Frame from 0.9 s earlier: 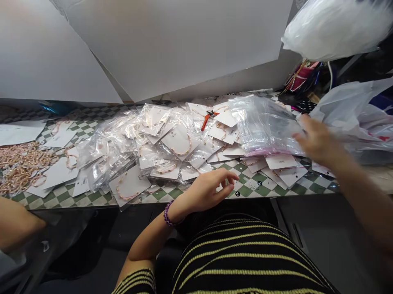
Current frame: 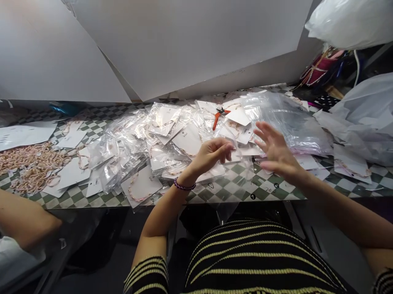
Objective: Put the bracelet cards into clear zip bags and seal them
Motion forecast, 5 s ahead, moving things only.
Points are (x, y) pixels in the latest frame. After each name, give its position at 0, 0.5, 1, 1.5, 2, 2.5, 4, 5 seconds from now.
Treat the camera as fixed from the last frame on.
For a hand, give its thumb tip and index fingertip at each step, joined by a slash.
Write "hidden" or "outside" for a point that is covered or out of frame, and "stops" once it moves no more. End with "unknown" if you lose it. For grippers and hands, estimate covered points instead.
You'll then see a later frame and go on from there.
clear zip bag: (236, 167) (231, 166) (229, 164) (222, 162) (197, 131) (204, 152) (226, 152) (263, 136)
white bracelet card: (239, 114) (239, 114) (239, 114) (239, 114) (232, 153) (237, 152) (230, 138) (264, 142)
left hand: (233, 144)/(232, 152) (219, 139)/(219, 140) (226, 148)/(221, 144) (226, 148)/(220, 141) (173, 136)/(176, 139) (193, 129)/(189, 131) (223, 121)/(225, 121) (232, 125)/(234, 107)
right hand: (256, 158)/(254, 127) (244, 142)/(250, 140) (237, 150)/(239, 138) (243, 127)/(244, 121) (248, 167)/(244, 165) (242, 147)/(244, 141) (238, 138)/(226, 124) (288, 148)/(287, 151)

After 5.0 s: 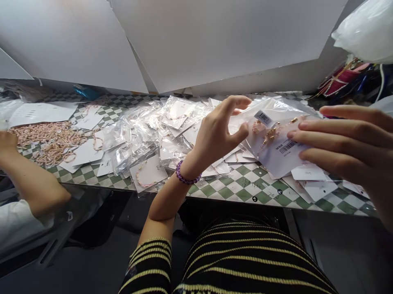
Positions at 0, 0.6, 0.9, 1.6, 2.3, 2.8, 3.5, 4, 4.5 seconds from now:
clear zip bag: (276, 137) (267, 132) (268, 131) (260, 143) (264, 143) (256, 131) (246, 191) (241, 175) (242, 177)
white bracelet card: (276, 143) (264, 131) (264, 134) (257, 170) (262, 169) (250, 160) (246, 179) (241, 177) (242, 179)
left hand: (246, 124)/(250, 107) (248, 113)/(252, 117) (248, 107)/(254, 115) (326, 89)/(295, 104) unknown
right hand: (300, 152)/(298, 155) (284, 140)/(269, 137) (293, 130)/(284, 120) (287, 127)/(331, 67) (280, 114)/(291, 104) (280, 97)/(283, 92) (285, 225)/(275, 225) (258, 162)/(260, 167) (256, 169)/(254, 160)

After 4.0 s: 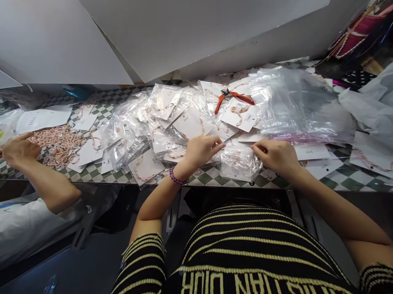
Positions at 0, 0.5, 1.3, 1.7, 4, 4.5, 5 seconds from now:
clear zip bag: (238, 161) (238, 163) (241, 168) (222, 146) (159, 105) stops
white bracelet card: (237, 163) (238, 165) (241, 168) (223, 150) (159, 105) stops
clear zip bag: hidden hidden hidden hidden (297, 110) (276, 134) (259, 153)
left hand: (223, 144)/(218, 145) (224, 143)/(219, 137) (225, 171)/(223, 170) (188, 129)/(173, 131) unknown
right hand: (254, 146)/(257, 151) (250, 153)/(249, 144) (261, 173)/(260, 172) (243, 125)/(244, 132) (321, 126)/(309, 113) (363, 155)/(297, 112) (269, 121)/(269, 119)

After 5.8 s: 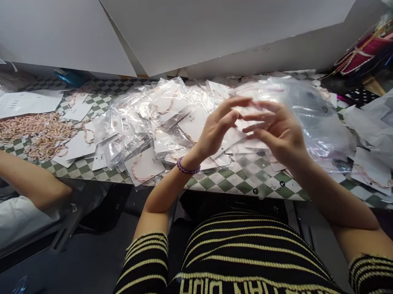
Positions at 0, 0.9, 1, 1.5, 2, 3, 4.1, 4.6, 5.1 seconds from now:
clear zip bag: (252, 151) (219, 130) (219, 130) (227, 131) (227, 143) (228, 142) (262, 141) (259, 150) (276, 130)
white bracelet card: (247, 119) (247, 119) (247, 119) (239, 81) (245, 119) (233, 130) (265, 144) (259, 154) (271, 141)
left hand: (240, 111)/(249, 100) (211, 104)/(214, 104) (210, 102)/(213, 99) (218, 103)/(217, 116) (224, 108)/(220, 116) (224, 109)/(217, 117) (237, 92)/(256, 100) (259, 119)/(257, 126) (283, 122)/(290, 111)
right hand: (252, 133)/(255, 106) (253, 139)/(260, 115) (252, 142)/(251, 126) (263, 60)/(264, 69) (245, 92)/(247, 102) (232, 99)/(225, 109) (320, 123)/(307, 99) (285, 167)/(271, 166) (287, 112)/(298, 91)

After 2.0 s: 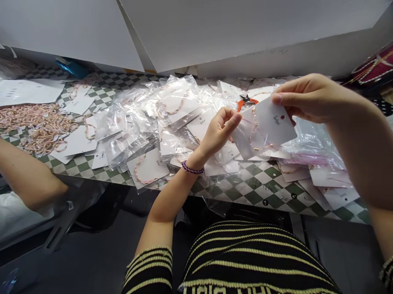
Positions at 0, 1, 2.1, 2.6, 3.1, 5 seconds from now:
clear zip bag: (243, 151) (244, 150) (301, 161) (288, 167) (314, 148) (272, 133)
white bracelet card: (264, 127) (251, 138) (311, 168) (291, 173) (310, 161) (268, 159)
left hand: (245, 114)/(235, 121) (243, 115)/(232, 122) (276, 101)/(289, 110) (295, 133)/(285, 138) (355, 149)/(344, 130) unknown
right hand: (267, 98)/(267, 108) (256, 105)/(241, 114) (391, 150)/(372, 117) (317, 189)/(302, 187) (331, 128)/(354, 106) (309, 106)/(322, 94)

